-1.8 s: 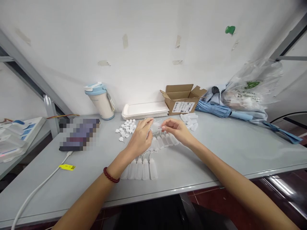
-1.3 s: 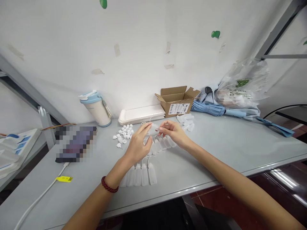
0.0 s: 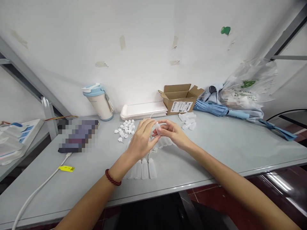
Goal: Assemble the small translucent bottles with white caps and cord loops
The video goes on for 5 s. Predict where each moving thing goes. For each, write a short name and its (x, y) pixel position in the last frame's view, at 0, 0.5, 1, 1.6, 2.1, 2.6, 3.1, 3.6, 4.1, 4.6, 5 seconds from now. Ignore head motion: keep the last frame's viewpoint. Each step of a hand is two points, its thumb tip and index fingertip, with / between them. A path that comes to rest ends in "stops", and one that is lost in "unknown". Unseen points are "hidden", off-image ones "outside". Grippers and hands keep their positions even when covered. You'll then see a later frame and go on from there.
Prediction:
small translucent bottle: (157, 129) (160, 155) (160, 170) (159, 168) stops
small translucent bottle: hidden hidden hidden hidden hidden hidden (183, 125) (163, 121) (158, 124) stops
left hand: (159, 134)/(160, 123) (160, 161)/(162, 146) (160, 179)/(162, 163) (157, 176)/(159, 160) (151, 139)/(153, 136) (149, 131)/(152, 134) (139, 123)/(146, 118) (143, 125)/(150, 119) (150, 128)/(156, 121) (154, 130)/(160, 121) (156, 133)/(164, 125)
right hand: (158, 128)/(156, 123) (164, 152)/(162, 153) (170, 172)/(167, 173) (167, 170)/(163, 170) (172, 154)/(167, 156) (191, 122)/(185, 122) (185, 127)/(179, 126) (165, 123)/(169, 120) (162, 127)/(166, 126) (160, 128)/(158, 120) (162, 126)/(159, 120)

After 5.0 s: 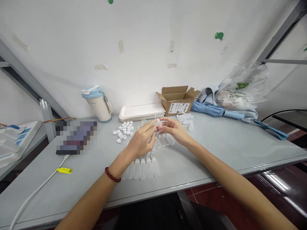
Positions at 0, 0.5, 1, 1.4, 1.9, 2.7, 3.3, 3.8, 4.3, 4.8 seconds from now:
small translucent bottle: (158, 125) (157, 126) (158, 127) (158, 128) (158, 128) (159, 129) (159, 128) (160, 142) (162, 168) (162, 165)
left hand: (154, 134)/(162, 126) (151, 129)/(157, 122) (159, 135)/(161, 125) (159, 135)/(161, 126) (160, 136)/(160, 127) (159, 136)/(161, 126) (161, 137)/(161, 125) (162, 149)/(163, 135) (163, 177)/(167, 163) (164, 173)/(165, 161)
right hand: (160, 127)/(157, 121) (158, 129)/(158, 122) (159, 131)/(160, 123) (159, 132)/(162, 124) (159, 132)/(162, 123) (159, 131)/(163, 123) (159, 131)/(163, 125) (162, 141)/(161, 136) (175, 166)/(166, 165) (172, 163)/(164, 162)

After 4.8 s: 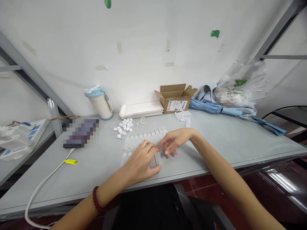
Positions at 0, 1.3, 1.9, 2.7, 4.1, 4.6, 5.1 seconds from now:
left hand: (159, 165)/(161, 155) (136, 123)/(142, 122) (137, 123)/(143, 120) (147, 125)/(150, 124) (152, 127)/(152, 125) (147, 124)/(151, 128) (156, 132)/(155, 120)
right hand: (166, 156)/(160, 156) (182, 114)/(177, 114) (176, 118)/(174, 118) (156, 126)/(157, 124) (153, 125)/(152, 122) stops

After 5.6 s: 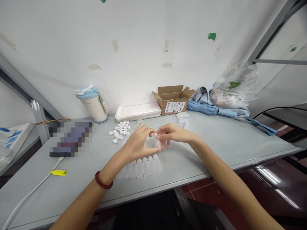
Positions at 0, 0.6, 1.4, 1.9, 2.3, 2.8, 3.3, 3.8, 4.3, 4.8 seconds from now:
small translucent bottle: (157, 142) (164, 162) stops
small translucent bottle: (187, 125) (187, 125) (187, 125) (187, 125) (187, 126) (188, 120) (157, 125) (151, 131) stops
white cord loop: hidden hidden hidden hidden hidden (139, 122) (141, 121) (146, 122) (148, 123) (145, 124)
left hand: (159, 149)/(156, 137) (166, 169)/(160, 159) (164, 170)/(159, 158) (135, 125)/(138, 127) (131, 130)/(138, 129) (134, 125)/(137, 123) (144, 127)/(142, 124) (146, 128)/(146, 127) (147, 129)/(148, 127) (149, 131)/(149, 130)
right hand: (156, 139)/(157, 141) (169, 163)/(170, 163) (168, 162)/(169, 161) (175, 125)/(176, 128) (185, 123)/(186, 124) (185, 122)/(184, 123) (157, 127)/(158, 124) (151, 136)/(152, 132) (150, 135)/(148, 127) (151, 134)/(149, 129)

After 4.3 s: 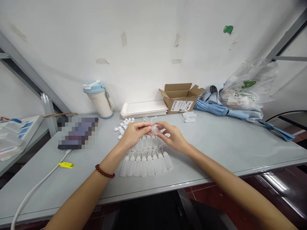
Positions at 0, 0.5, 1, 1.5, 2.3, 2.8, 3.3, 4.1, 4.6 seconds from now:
small translucent bottle: (156, 130) (158, 129) (159, 128) (160, 132) (175, 158) (175, 161) (174, 161) stops
white cord loop: (153, 120) (151, 121) (156, 118) (158, 121) hidden hidden hidden (168, 147) (168, 147)
left hand: (153, 127)/(154, 125) (155, 129)/(155, 127) (152, 130)/(155, 124) (161, 139)/(164, 129) (175, 167)/(170, 157) (175, 169)/(171, 160) (174, 167)/(172, 157) (140, 123)/(146, 123) (141, 123)/(144, 123)
right hand: (156, 133)/(154, 125) (157, 132)/(155, 127) (156, 131)/(159, 126) (156, 133)/(162, 129) (181, 153)/(177, 156) (181, 156)/(179, 159) (180, 156)/(178, 159) (191, 116)/(186, 111) (190, 119)/(185, 115)

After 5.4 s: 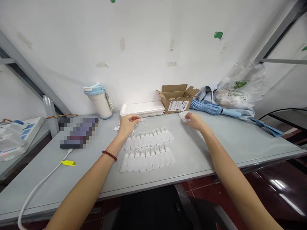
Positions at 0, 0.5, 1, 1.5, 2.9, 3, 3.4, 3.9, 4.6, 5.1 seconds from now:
small translucent bottle: (185, 118) (162, 122) (158, 127) (159, 128) (178, 156) (176, 157) (176, 155) stops
white cord loop: (142, 121) (150, 121) (153, 120) (154, 116) hidden hidden hidden (172, 142) stops
left hand: (142, 120)/(141, 118) (151, 123)/(151, 122) (154, 125)/(157, 125) (154, 125)/(158, 122) (180, 162)/(178, 155) (180, 163)/(177, 156) (178, 161)/(175, 153) (172, 149)/(171, 142) (173, 152)/(175, 147) (157, 133)/(160, 132)
right hand: (189, 123)/(184, 119) (162, 124)/(161, 120) (157, 129)/(154, 122) (160, 126)/(156, 123) (180, 152)/(182, 153) (180, 152)/(182, 153) (180, 152)/(180, 152) (180, 152)/(180, 153) (178, 146)/(179, 149) (177, 124)/(177, 126)

